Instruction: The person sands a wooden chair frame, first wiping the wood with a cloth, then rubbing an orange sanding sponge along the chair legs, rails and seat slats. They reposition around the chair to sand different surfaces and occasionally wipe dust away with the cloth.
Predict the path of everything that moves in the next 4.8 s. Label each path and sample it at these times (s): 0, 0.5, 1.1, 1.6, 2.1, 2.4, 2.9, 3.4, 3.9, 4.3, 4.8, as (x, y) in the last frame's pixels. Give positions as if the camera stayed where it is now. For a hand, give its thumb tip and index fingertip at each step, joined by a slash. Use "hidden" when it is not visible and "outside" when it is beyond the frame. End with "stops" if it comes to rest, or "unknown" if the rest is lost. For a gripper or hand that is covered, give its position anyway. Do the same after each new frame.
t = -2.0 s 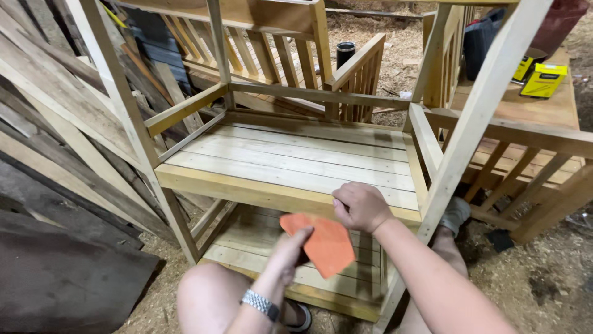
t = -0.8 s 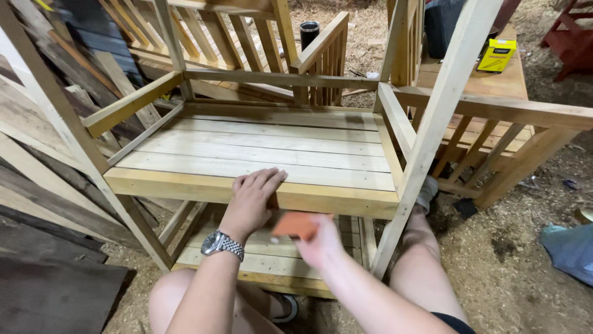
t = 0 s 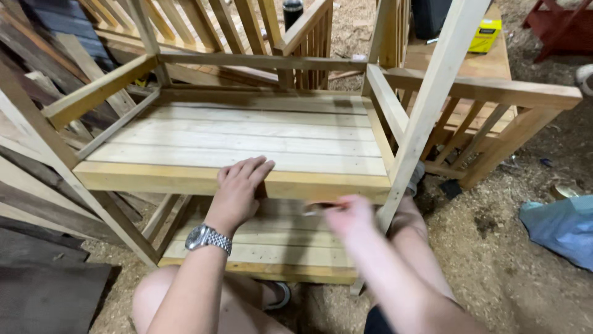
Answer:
orange sandpaper sheet with white back: (322, 206) (312, 205) (352, 207) (350, 207) (343, 205) (287, 200) (278, 198) (286, 198) (369, 227) (363, 188) (348, 186)
left hand: (250, 199)/(271, 164) (256, 199)/(269, 162) (271, 195)/(267, 160) (273, 196)/(267, 161) (275, 196)/(270, 161) (276, 195)/(270, 159) (279, 195)/(270, 159) (277, 194)/(272, 159) (278, 196)/(274, 159) (246, 196)/(237, 158) (247, 198)/(238, 159)
right hand: (340, 197)/(337, 194) (329, 196)/(323, 193) (367, 194)/(356, 187) (360, 194)/(348, 191) (356, 192)/(345, 184) (309, 185)/(311, 184) (303, 187)/(307, 189) (313, 184)/(318, 185) (383, 219)/(379, 197) (363, 201)/(355, 161) (350, 200)/(345, 178)

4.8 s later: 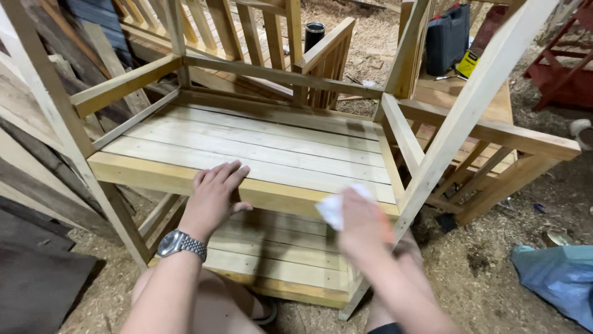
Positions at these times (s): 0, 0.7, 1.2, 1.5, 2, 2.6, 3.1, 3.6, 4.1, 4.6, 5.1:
orange sandpaper sheet with white back: (350, 209) (354, 203) (338, 202) (332, 200) (308, 188) (300, 196) (326, 200) (292, 193) (239, 224) (274, 185) (294, 204)
left hand: (249, 207)/(246, 168) (258, 200)/(249, 167) (254, 200)/(247, 167) (258, 200)/(247, 166) (270, 201)/(246, 164) (269, 201)/(251, 166) (269, 201)/(256, 166) (248, 206)/(241, 197) (223, 221)/(219, 210) (280, 187)/(258, 180) (303, 201)/(273, 200)
right hand: (351, 223)/(348, 200) (346, 222)/(322, 203) (310, 228)/(292, 218) (341, 232)/(325, 204) (307, 222)/(289, 200) (307, 226)/(286, 211) (343, 228)/(322, 213) (296, 227)/(286, 201) (292, 186)/(295, 167) (295, 161)/(296, 145) (289, 169)/(291, 164)

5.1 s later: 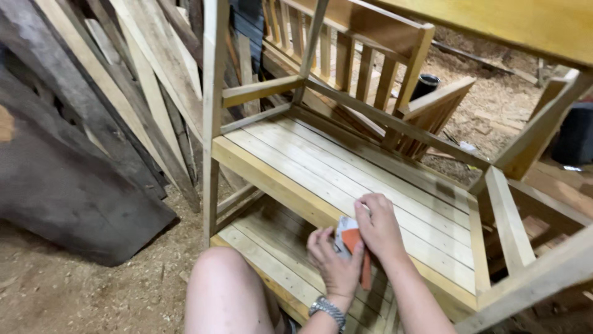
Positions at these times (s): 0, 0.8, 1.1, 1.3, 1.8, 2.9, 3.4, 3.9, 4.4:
orange sandpaper sheet with white back: (350, 240) (310, 216) (318, 225) (321, 229) (320, 228) (268, 193) (264, 188) (245, 170) (221, 190)
left hand: (360, 242)/(331, 228) (335, 214)/(314, 205) (350, 211)/(315, 201) (343, 211)/(308, 207) (346, 211)/(311, 204) (284, 166)/(254, 165) (271, 160)/(244, 157) (263, 160)/(237, 170) (214, 180)/(213, 183)
right hand: (358, 206)/(361, 201) (358, 204)/(359, 200) (357, 208)/(360, 203) (362, 206)/(362, 203) (362, 207)/(360, 203) (334, 204)/(337, 184) (319, 196)/(321, 177) (309, 203)/(311, 176) (282, 197)/(278, 155)

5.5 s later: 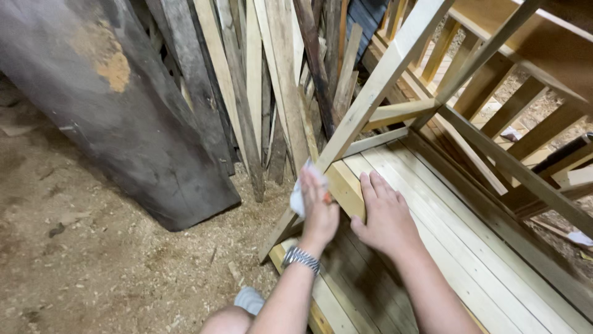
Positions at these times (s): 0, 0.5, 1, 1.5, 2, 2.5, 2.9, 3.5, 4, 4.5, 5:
orange sandpaper sheet with white back: (308, 188) (306, 191) (304, 199) (310, 181) (311, 182) (317, 170) (320, 163) (308, 187) (306, 191) (308, 185) (313, 178)
left hand: (326, 203)/(305, 173) (319, 202)/(306, 173) (320, 209)/(300, 174) (318, 201)/(312, 163) (323, 198)/(312, 163) (331, 188)/(323, 151) (329, 186)/(325, 148) (322, 193)/(305, 161) (318, 198)/(306, 165) (327, 198)/(313, 162) (324, 195)/(314, 162)
right hand: (356, 219)/(367, 172) (357, 215)/(368, 172) (356, 216)/(367, 170) (351, 217)/(369, 174) (349, 213)/(367, 169) (347, 209)/(366, 166) stops

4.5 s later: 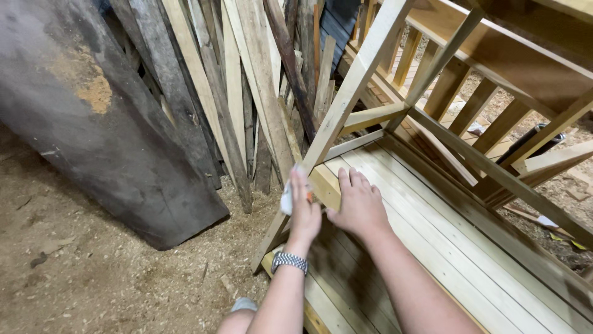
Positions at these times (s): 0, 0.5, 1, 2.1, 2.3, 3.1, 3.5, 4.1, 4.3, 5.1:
orange sandpaper sheet with white back: (295, 192) (299, 185) (294, 197) (290, 182) (303, 176) (308, 163) (300, 186) (308, 146) (302, 157) (326, 115)
left hand: (314, 203)/(297, 169) (311, 200)/(298, 169) (309, 204)/(295, 169) (297, 188)/(302, 157) (315, 179)/(309, 147) (322, 171)/(317, 142) (315, 190)/(309, 157) (333, 139)/(303, 113) (327, 150)/(298, 123) (348, 117)/(312, 83)

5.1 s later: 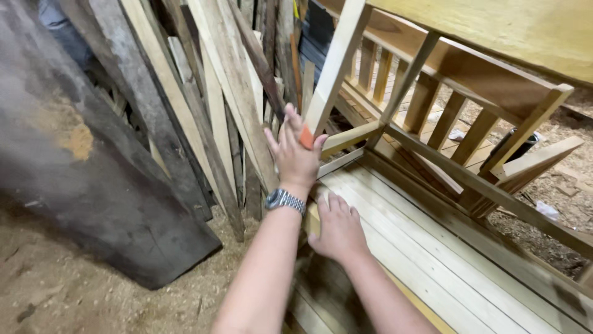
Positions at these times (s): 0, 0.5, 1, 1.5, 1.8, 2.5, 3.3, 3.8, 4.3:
orange sandpaper sheet with white back: (305, 139) (311, 121) (298, 150) (286, 173) (297, 159) (292, 178) (282, 217) (293, 206) (293, 220)
left hand: (327, 139)/(287, 110) (330, 125)/(293, 92) (318, 146)/(285, 114) (300, 170)/(272, 148) (307, 154)/(283, 133) (301, 175)/(294, 163) (292, 216)/(283, 198) (300, 208)/(288, 192) (301, 217)/(284, 204)
right hand: (314, 235)/(323, 195) (312, 235)/(323, 196) (311, 234)/(321, 193) (310, 234)/(322, 192) (311, 236)/(323, 195) (315, 235)/(325, 193) (319, 236)/(330, 190) (322, 235)/(333, 190) (326, 233)/(335, 190)

